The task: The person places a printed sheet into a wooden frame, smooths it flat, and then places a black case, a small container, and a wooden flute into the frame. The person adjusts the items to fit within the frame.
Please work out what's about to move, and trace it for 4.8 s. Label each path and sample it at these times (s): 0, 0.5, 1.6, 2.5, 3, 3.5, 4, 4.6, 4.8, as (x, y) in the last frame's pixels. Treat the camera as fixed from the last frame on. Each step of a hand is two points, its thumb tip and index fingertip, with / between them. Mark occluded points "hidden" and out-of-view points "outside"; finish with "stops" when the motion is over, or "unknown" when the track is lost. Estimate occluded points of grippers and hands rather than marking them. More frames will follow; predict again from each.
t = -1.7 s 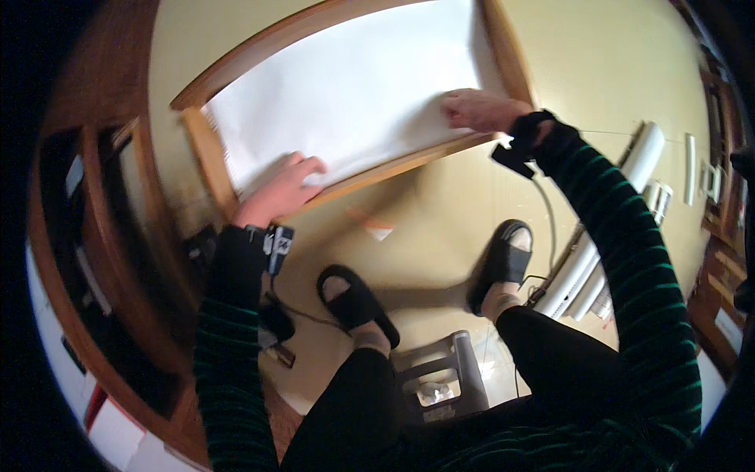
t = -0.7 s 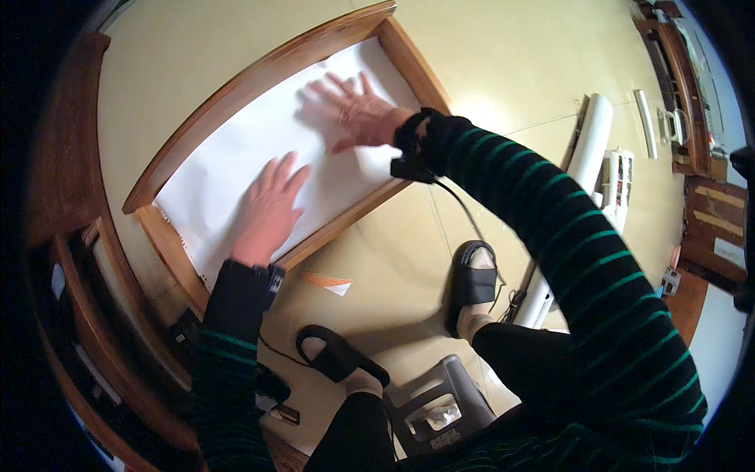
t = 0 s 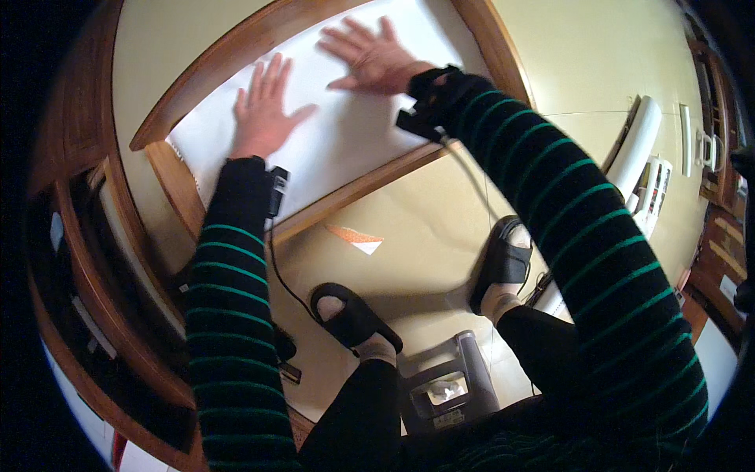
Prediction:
left hand: (312, 111)/(293, 65) (261, 134)/(214, 108) (242, 154)/(193, 123) (232, 230)/(220, 172) (320, 213)/(323, 184) (286, 234)/(267, 234) (275, 247)/(246, 253) (278, 199)/(222, 198) (266, 191)/(212, 183)
right hand: (335, 89)/(325, 43) (384, 59)/(390, 10) (380, 51)/(390, 7) (453, 105)/(426, 44) (364, 189)/(360, 183) (439, 156)/(461, 141) (444, 161)/(475, 139) (431, 128)/(405, 60) (426, 127)/(405, 60)

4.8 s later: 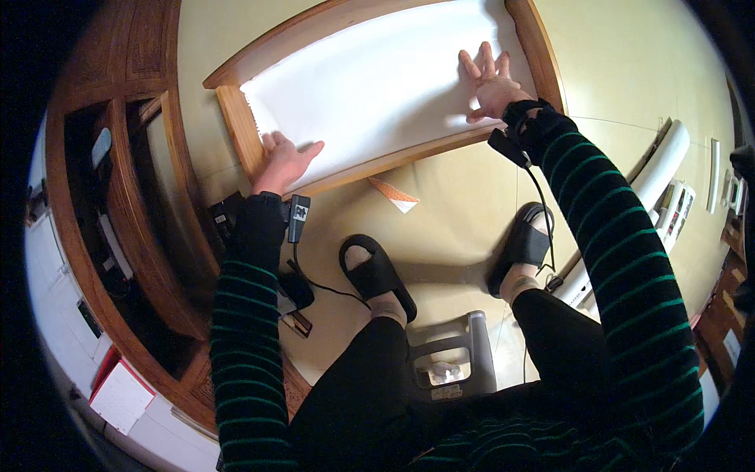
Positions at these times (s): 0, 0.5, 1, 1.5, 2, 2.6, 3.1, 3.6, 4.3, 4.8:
white paper sheet: (380, 92) (398, 73) (394, 77) (389, 75) (391, 82) (388, 89) (386, 89) (380, 88) (380, 98) (378, 91)
left hand: (323, 145)/(271, 132) (318, 164)/(266, 131) (351, 141)/(368, 79) (348, 119)/(338, 53) stops
right hand: (473, 115)/(462, 55) (399, 137)/(369, 101) (462, 80)/(446, 63) (441, 79)/(433, 66) (473, 86)/(480, 90) (446, 129)/(437, 130) (327, 187)/(329, 183) (445, 122)/(448, 116) (452, 111)/(443, 106) (447, 113)/(444, 106)

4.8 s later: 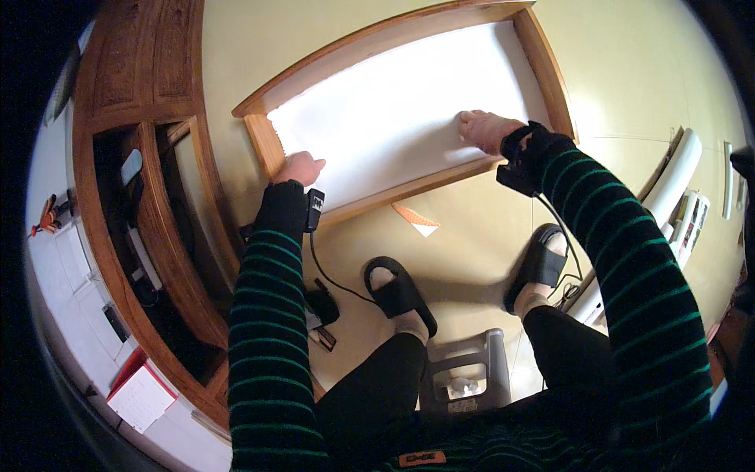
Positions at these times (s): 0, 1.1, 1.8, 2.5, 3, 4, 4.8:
white paper sheet: (399, 118) (420, 109) (406, 116) (411, 116) (406, 114) (412, 114) (400, 118)
left hand: (324, 167)/(303, 154) (337, 153)/(308, 100) (338, 151)/(307, 99) (369, 191)/(357, 162) (343, 213)/(336, 205) (339, 215)/(326, 208) (329, 195)/(321, 185)
right hand: (465, 137)/(462, 131) (378, 124)/(367, 87) (464, 64)/(493, 29) (431, 189)/(422, 165) (429, 177)/(428, 180) (495, 175)/(510, 154) (514, 165)/(536, 150)

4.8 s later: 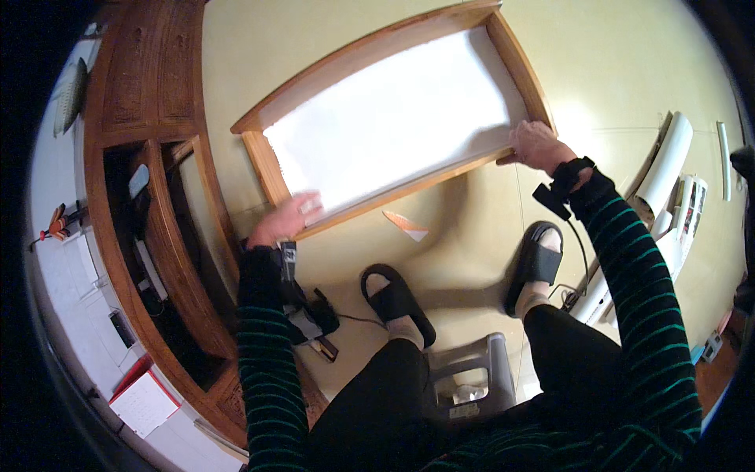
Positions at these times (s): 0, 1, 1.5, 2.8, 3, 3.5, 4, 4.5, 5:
wooden drawer: (387, 124) (387, 124) (386, 130) (425, 132) (435, 157) (409, 164) stops
white paper sheet: (387, 127) (387, 127) (387, 127) (416, 131) (427, 156) (406, 162) (393, 169) (402, 162) (405, 158)
left hand: (322, 206)/(316, 197) (309, 186)/(313, 184) (336, 209)/(371, 214) (315, 199)/(309, 185) (316, 206)/(312, 189) (286, 175)/(281, 160) (307, 184)/(306, 157) (353, 221)/(371, 185) (341, 213)/(371, 182)
right hand: (499, 165)/(521, 148) (466, 129)/(451, 81) (390, 54)/(385, 36) (506, 124)/(509, 133) (505, 172)/(504, 179) (446, 218)/(447, 224) (429, 250)/(444, 265) (449, 182)/(409, 157) (446, 168)/(407, 152)

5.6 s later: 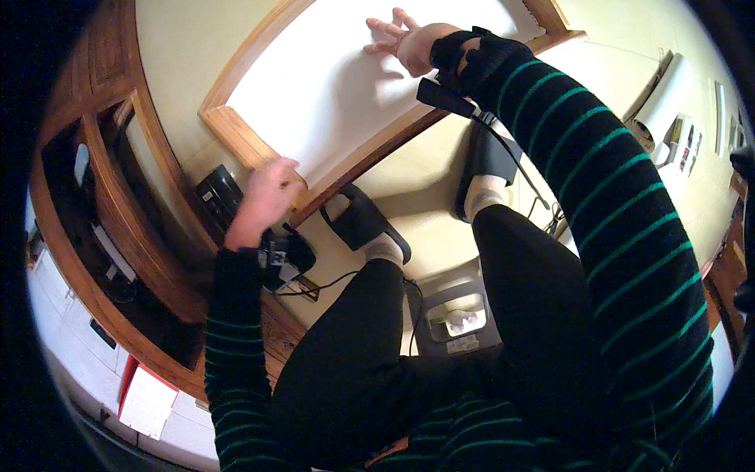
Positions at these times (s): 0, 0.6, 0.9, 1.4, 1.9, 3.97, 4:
white paper sheet: (366, 65) (363, 63) (363, 64) (364, 65) (366, 66) (378, 42) (378, 42)
left hand: (292, 181)/(294, 165) (324, 171)/(323, 161) (351, 150)/(342, 144) (352, 147)/(344, 135) stops
right hand: (399, 64)/(367, 48) (406, 70)/(372, 50) (409, 70)/(375, 47) (411, 80)/(367, 49) (405, 78)/(364, 50) (394, 86)/(362, 58) (392, 86)/(361, 57)

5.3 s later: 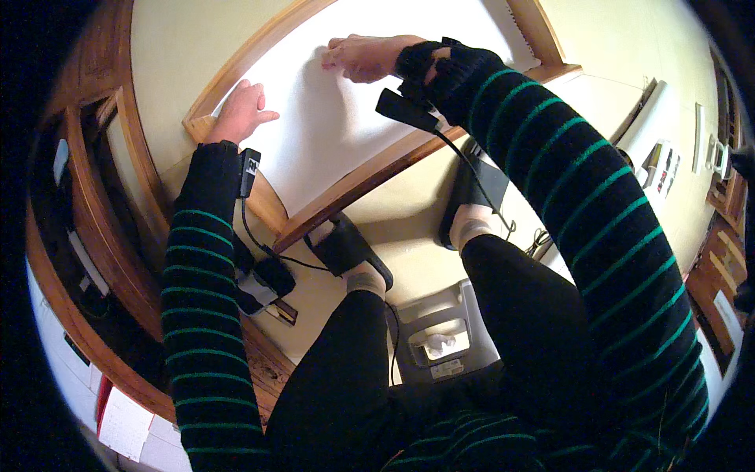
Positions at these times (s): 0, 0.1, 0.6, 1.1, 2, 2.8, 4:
white paper sheet: (360, 83) (356, 83) (358, 82) (359, 80) (367, 73) (363, 71) (364, 64)
left hand: (271, 117)/(254, 106) (272, 120)/(255, 108) (276, 157)/(269, 105) (275, 150)/(273, 112) (284, 186)/(264, 115) (287, 186)/(266, 117) (291, 191)/(266, 119)
right hand: (344, 71)/(323, 70) (323, 88)/(312, 93) (324, 184)/(320, 182) (311, 195)/(312, 187) (397, 122)/(401, 128) (502, 71)/(505, 71) outside

